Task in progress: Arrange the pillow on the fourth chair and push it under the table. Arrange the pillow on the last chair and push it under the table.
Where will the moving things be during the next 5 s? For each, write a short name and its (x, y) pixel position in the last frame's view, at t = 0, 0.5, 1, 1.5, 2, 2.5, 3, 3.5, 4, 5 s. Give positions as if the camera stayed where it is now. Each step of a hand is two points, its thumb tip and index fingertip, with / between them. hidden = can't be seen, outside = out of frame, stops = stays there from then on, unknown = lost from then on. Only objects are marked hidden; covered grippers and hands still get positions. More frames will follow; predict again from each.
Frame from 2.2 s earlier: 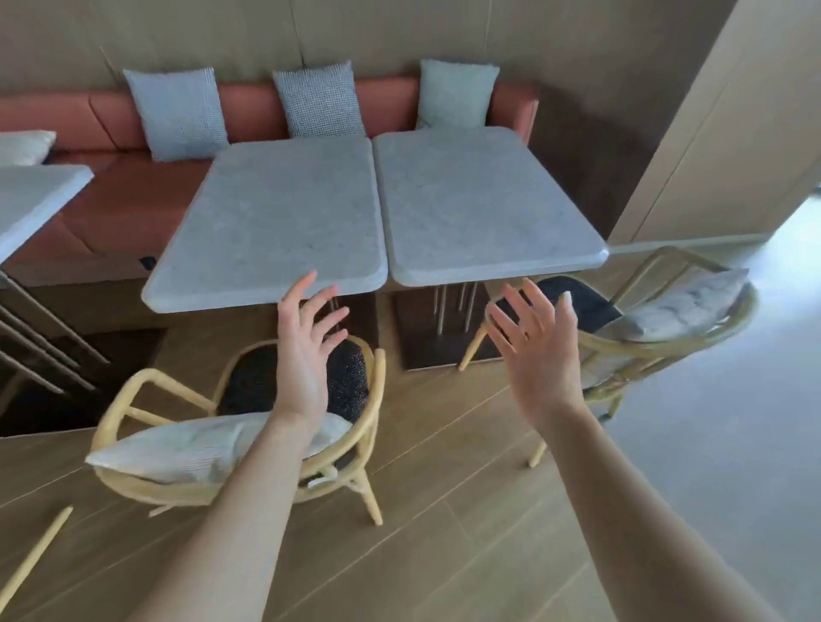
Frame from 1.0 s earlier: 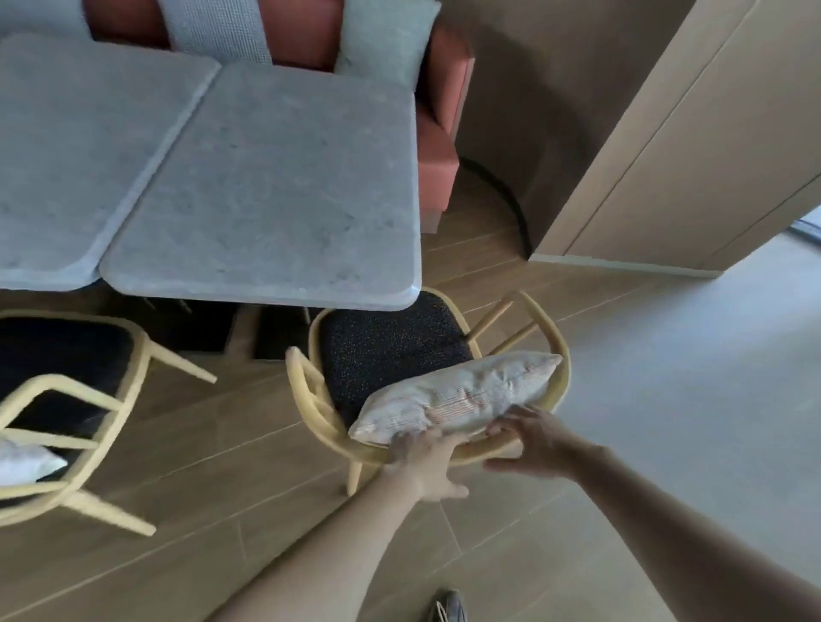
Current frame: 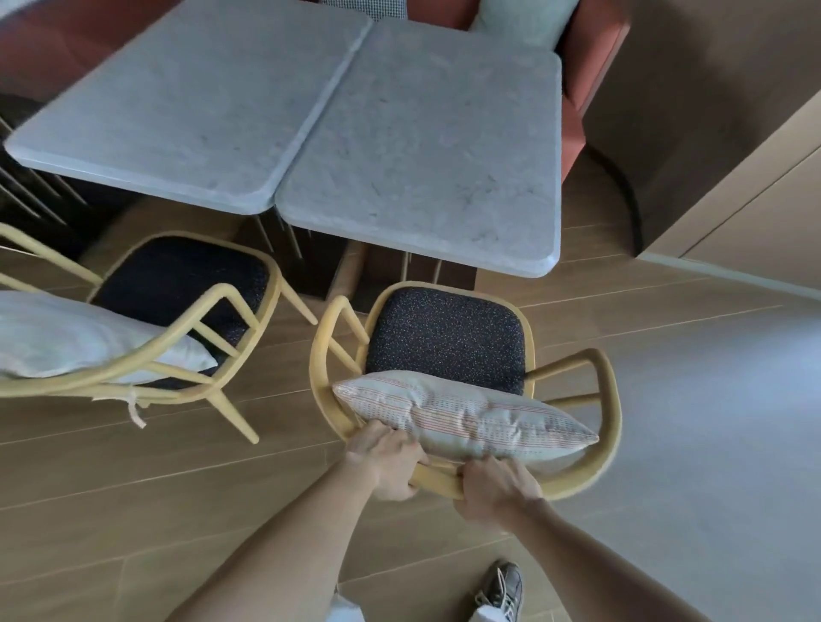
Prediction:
wooden armchair with dark seat: (455, 385) (387, 378) (378, 366) (367, 377) (365, 379) (365, 387) (364, 385) (368, 405) (368, 405) hidden
pale striped pillow: (462, 417) (373, 409) (363, 393) (351, 409) (349, 411) (348, 420) (345, 418) (292, 503) (292, 503) hidden
left hand: (420, 483)/(424, 460) (319, 470)/(332, 450) (304, 448)/(317, 429) (290, 468)/(309, 446) (293, 476)/(301, 454) (305, 486)/(301, 464) (299, 486)/(295, 465) (38, 484)/(111, 413) unknown
right hand: (459, 488)/(468, 485) (360, 476)/(372, 474) (349, 457)/(361, 452) (335, 473)/(348, 471) (337, 477)/(347, 476) (336, 486)/(350, 483) (333, 486)/(349, 484) (215, 471)/(225, 454) unknown

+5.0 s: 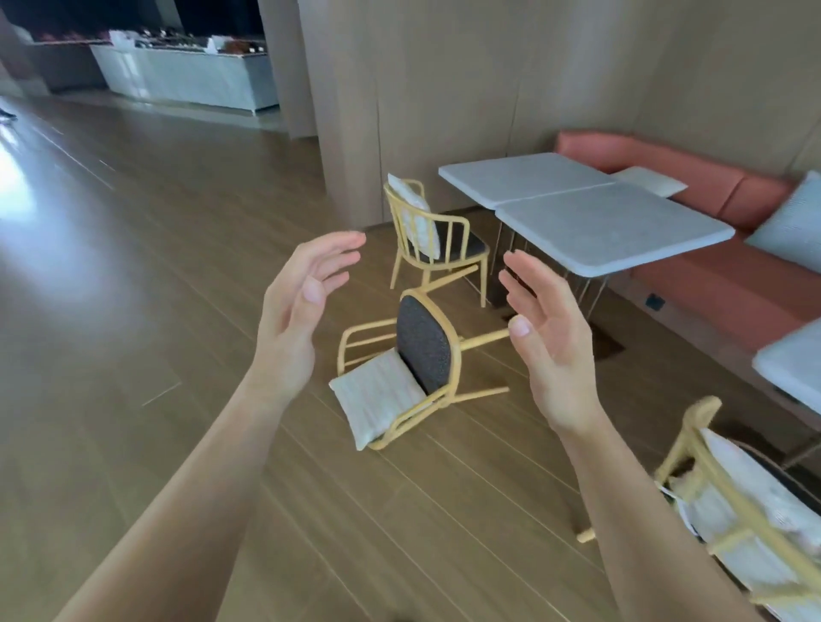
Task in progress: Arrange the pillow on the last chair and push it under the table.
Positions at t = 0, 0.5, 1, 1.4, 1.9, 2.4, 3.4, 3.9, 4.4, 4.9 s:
wooden armchair with dark seat: (417, 359) (417, 359) (417, 359) (417, 359) (417, 359) (417, 359) (436, 299) (461, 276) (480, 266) (478, 235)
pale striped pillow: (377, 396) (377, 396) (377, 396) (377, 396) (377, 396) (377, 396) (391, 311) (437, 286) (465, 276) (463, 243)
left hand: (310, 263)/(354, 225) (167, 144)/(203, 131) (218, 107)/(252, 109) (284, 118)/(313, 124) (361, 221)/(380, 226) (372, 371)/(382, 360) (392, 281)/(390, 283) (437, 263)/(430, 269) (465, 256)/(451, 265) (474, 229)/(474, 234)
right hand: (511, 305)/(511, 254) (291, 165)/(306, 147) (281, 140)/(314, 135) (324, 141)/(352, 140) (388, 231)/(407, 235) (385, 393)/(407, 398) (408, 315)/(412, 329) (460, 289)/(456, 308) (487, 279)/(484, 294) (483, 252)/(493, 261)

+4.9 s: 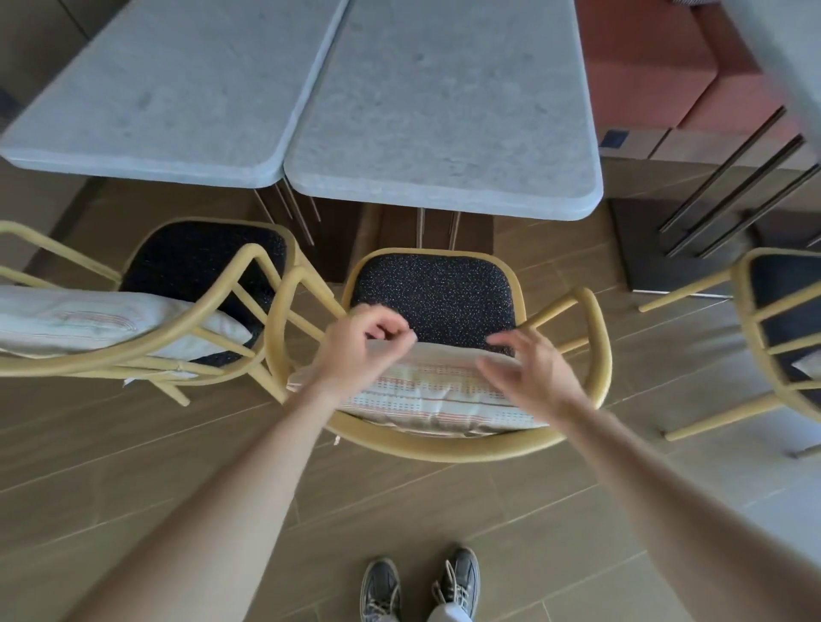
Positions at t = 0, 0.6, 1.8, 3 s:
wooden armchair with dark seat: (436, 336) (432, 337) (400, 312) (383, 319)
pale striped pillow: (434, 389) (443, 380) (423, 348) (401, 361)
left hand: (417, 332)/(410, 332) (415, 445)/(395, 435) (389, 411)/(374, 397) (370, 419)/(355, 403)
right hand: (477, 356)/(486, 340) (442, 445)/(455, 438) (411, 407)/(427, 401) (394, 416)/(408, 412)

